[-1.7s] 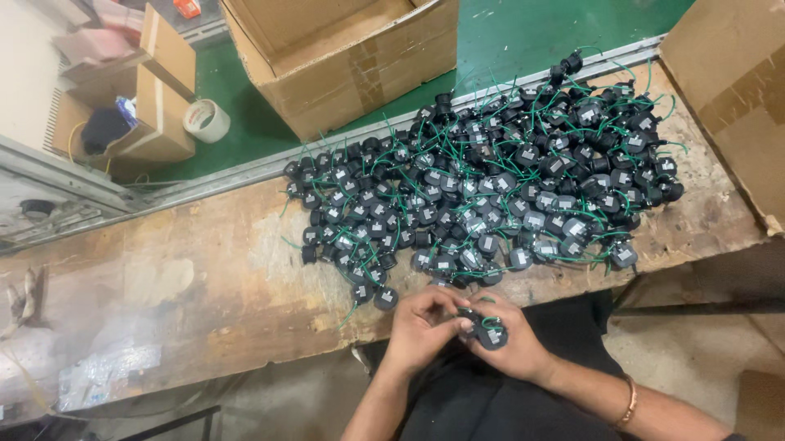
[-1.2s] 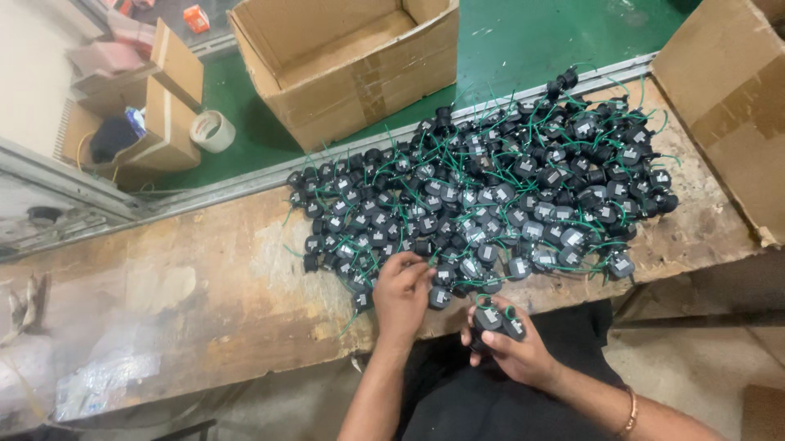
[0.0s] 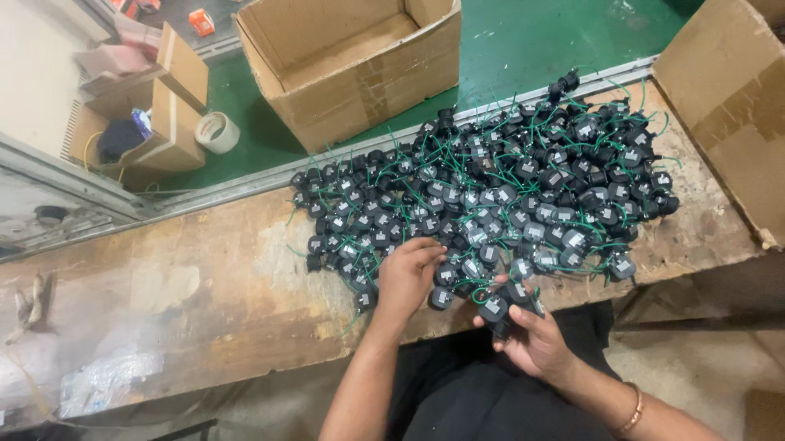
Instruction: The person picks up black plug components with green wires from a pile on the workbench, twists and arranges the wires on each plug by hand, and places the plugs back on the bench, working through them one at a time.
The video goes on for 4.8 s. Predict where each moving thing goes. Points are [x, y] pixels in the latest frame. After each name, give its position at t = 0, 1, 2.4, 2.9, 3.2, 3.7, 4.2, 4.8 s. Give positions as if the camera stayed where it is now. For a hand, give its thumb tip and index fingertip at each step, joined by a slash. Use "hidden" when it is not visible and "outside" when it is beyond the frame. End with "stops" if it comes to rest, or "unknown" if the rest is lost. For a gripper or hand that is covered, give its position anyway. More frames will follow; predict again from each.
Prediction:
bunch of black plugs with green wires: [504, 307] [508, 318] [504, 316] outside hidden hidden hidden hidden
black plug with green wire: hidden hidden hidden hidden hidden [443, 273] [496, 317] [487, 328]
left hand: [434, 255]/[439, 244] [462, 304]/[444, 301] [493, 326]/[481, 318] [430, 257]/[416, 232] [433, 248]/[415, 228] [459, 276]/[450, 267] [493, 319]/[480, 309] [490, 328]/[477, 314]
right hand: [513, 307]/[496, 275] [504, 334]/[512, 295] [496, 332]/[479, 282] outside unknown

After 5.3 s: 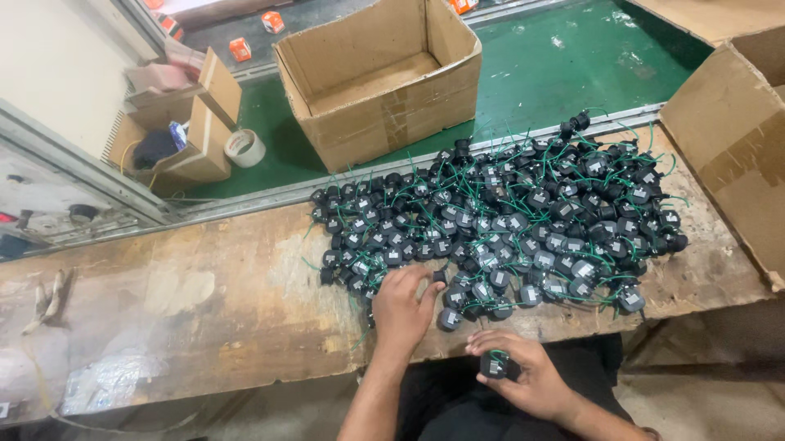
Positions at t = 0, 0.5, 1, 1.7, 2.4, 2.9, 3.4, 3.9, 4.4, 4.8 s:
black plug with green wire: [495, 364] [498, 355] [494, 346] hidden hidden hidden hidden hidden hidden hidden
black plug with green wire: [439, 278] hidden hidden [488, 358] [496, 363] [506, 367] [493, 365] [500, 354] [501, 358] [509, 347]
black plug with green wire: [455, 296] [455, 296] [455, 296] [455, 296] [455, 296] [455, 296] [455, 296] [455, 296] [451, 292] [419, 272]
left hand: [446, 291]/[433, 277] [425, 290]/[434, 271] [471, 313]/[473, 304] [469, 338]/[473, 322] [492, 351]/[486, 345] [500, 369]/[503, 347] [492, 353]/[484, 346] [478, 342]/[482, 337] [456, 292]/[457, 274] [434, 275]/[431, 266]
right hand: [480, 378]/[475, 353] [487, 367]/[477, 339] [480, 365]/[481, 311] [476, 376]/[474, 348] [476, 375]/[474, 351] [481, 378]/[476, 356] [482, 379]/[480, 352] [492, 363]/[493, 338] [491, 370]/[480, 335] [494, 353]/[484, 335]

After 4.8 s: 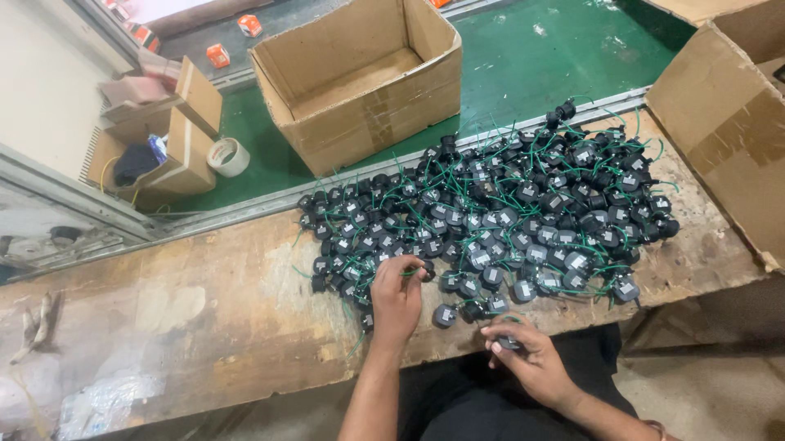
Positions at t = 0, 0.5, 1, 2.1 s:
black plug with green wire: [412, 273] [497, 355] [514, 362] [514, 364]
black plug with green wire: [444, 315] [444, 315] [448, 316] [488, 361]
left hand: [428, 275]/[424, 267] [488, 349]/[493, 340] [455, 336]/[446, 312] [483, 348]/[485, 336]
right hand: [493, 349]/[482, 332] [482, 373]/[482, 347] [478, 382]/[499, 365] [478, 383]/[474, 350]

